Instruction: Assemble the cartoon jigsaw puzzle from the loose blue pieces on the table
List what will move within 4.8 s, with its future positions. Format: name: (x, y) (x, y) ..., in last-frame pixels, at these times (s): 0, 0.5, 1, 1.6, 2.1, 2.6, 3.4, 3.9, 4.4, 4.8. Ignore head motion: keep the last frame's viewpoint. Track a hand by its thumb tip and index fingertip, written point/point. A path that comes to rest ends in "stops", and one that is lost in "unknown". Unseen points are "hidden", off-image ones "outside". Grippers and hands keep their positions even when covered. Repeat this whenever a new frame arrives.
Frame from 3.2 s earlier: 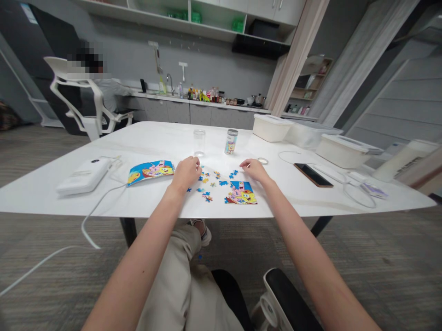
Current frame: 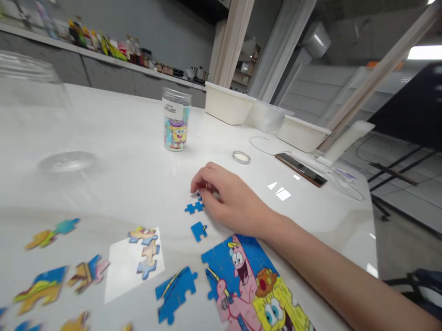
small blue puzzle piece: hidden hidden hidden (116, 221) (123, 244) (131, 232) (134, 235) (130, 237) (125, 241) (125, 241)
blue puzzle piece with tabs: (194, 208) (194, 208) (194, 208) (194, 208) (190, 217) (194, 217) (180, 227) (177, 222) hidden hidden
right hand: (205, 193)/(192, 198) (207, 193)/(193, 195) (205, 190)/(195, 193) (198, 191)/(196, 202) (192, 220)/(187, 216) (193, 223)/(187, 218) (183, 226)/(176, 222) (181, 228)/(175, 221) (163, 241)/(141, 241) (139, 276)/(68, 300)

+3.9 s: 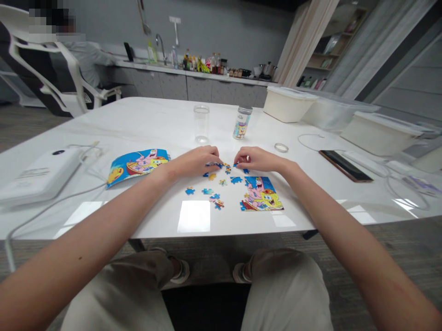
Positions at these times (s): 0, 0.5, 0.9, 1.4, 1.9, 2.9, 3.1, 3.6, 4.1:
left hand: (219, 168)/(223, 167) (204, 150)/(205, 152) (172, 161)/(160, 157) (190, 164)/(181, 159) (204, 159)/(195, 163) (197, 158)/(195, 158) (191, 155)/(190, 155) (195, 158)/(191, 160) (196, 170)/(198, 168)
right hand: (238, 167)/(235, 166) (232, 166)/(225, 166) (226, 170)/(212, 169) (229, 162)/(220, 162) (232, 168)/(225, 168) (239, 161)/(228, 163) (237, 163)/(228, 165) stops

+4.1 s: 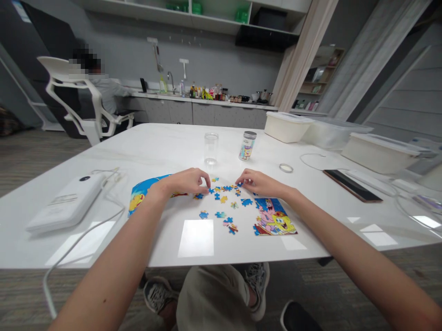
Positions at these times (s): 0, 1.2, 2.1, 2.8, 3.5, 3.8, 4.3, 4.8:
left hand: (209, 193)/(209, 190) (209, 188)/(207, 189) (202, 177)/(199, 179) (202, 179)/(199, 182) stops
right hand: (244, 185)/(236, 186) (237, 184)/(231, 184) (254, 180)/(252, 182) (260, 185)/(257, 187) (259, 187)/(253, 188) (256, 193)/(250, 191) (254, 197)/(248, 193) (252, 195)/(247, 191)

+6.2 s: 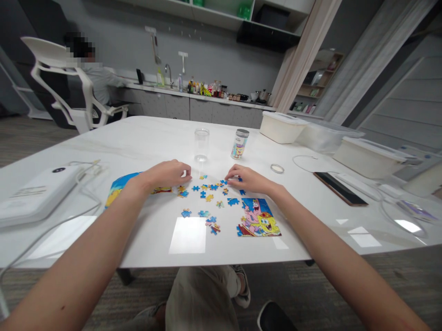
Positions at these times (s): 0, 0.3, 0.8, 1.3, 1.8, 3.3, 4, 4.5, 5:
left hand: (191, 178)/(187, 180) (192, 179)/(188, 180) (192, 179)/(188, 180) (193, 180)/(190, 180) (203, 188)/(202, 187) (216, 189)/(210, 186) (198, 177)/(196, 174) (198, 178)/(196, 177) (194, 176)/(193, 173)
right hand: (228, 183)/(226, 182) (227, 184)/(225, 183) (228, 183)/(226, 182) (218, 189)/(212, 187) (220, 186)/(217, 185) (218, 181)/(217, 187) (229, 180)/(225, 182) (234, 180)/(229, 183) (235, 175)/(230, 176)

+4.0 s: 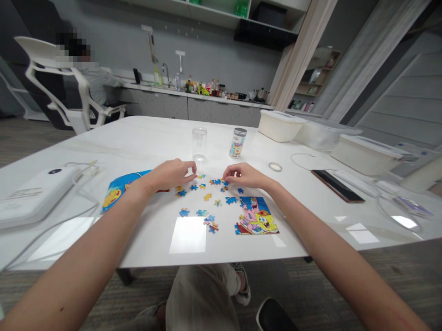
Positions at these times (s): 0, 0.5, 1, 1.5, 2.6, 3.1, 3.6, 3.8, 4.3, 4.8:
blue puzzle piece with tabs: (223, 182) (224, 181) (229, 177) (240, 178) stops
left hand: (196, 176)/(194, 174) (196, 178)/(194, 177) (192, 176)/(191, 173) (205, 177)/(204, 174) (203, 179)/(203, 175) (187, 170)/(189, 166) (195, 171)/(196, 168) (197, 171)/(198, 170) (199, 172)/(199, 170) (219, 190)/(223, 187)
right hand: (227, 179)/(223, 181) (232, 179)/(227, 182) (233, 174)/(228, 175) (231, 174)/(230, 177) (242, 175)/(240, 177) (247, 172)/(244, 173) (244, 177)/(242, 177) (242, 182)/(239, 180) stops

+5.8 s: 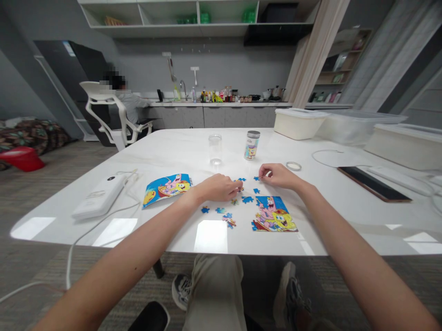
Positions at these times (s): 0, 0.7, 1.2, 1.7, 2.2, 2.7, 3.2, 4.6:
joined pair of blue puzzle pieces: (247, 200) (243, 201) (240, 201) (241, 199) (240, 198) (238, 196) stops
left hand: (237, 190)/(238, 189) (233, 196)/(248, 202) (232, 196)/(245, 202) (241, 203)/(241, 198) (239, 203)/(239, 197) (235, 198)/(236, 193) (232, 186)/(232, 183) (203, 172)/(204, 172)

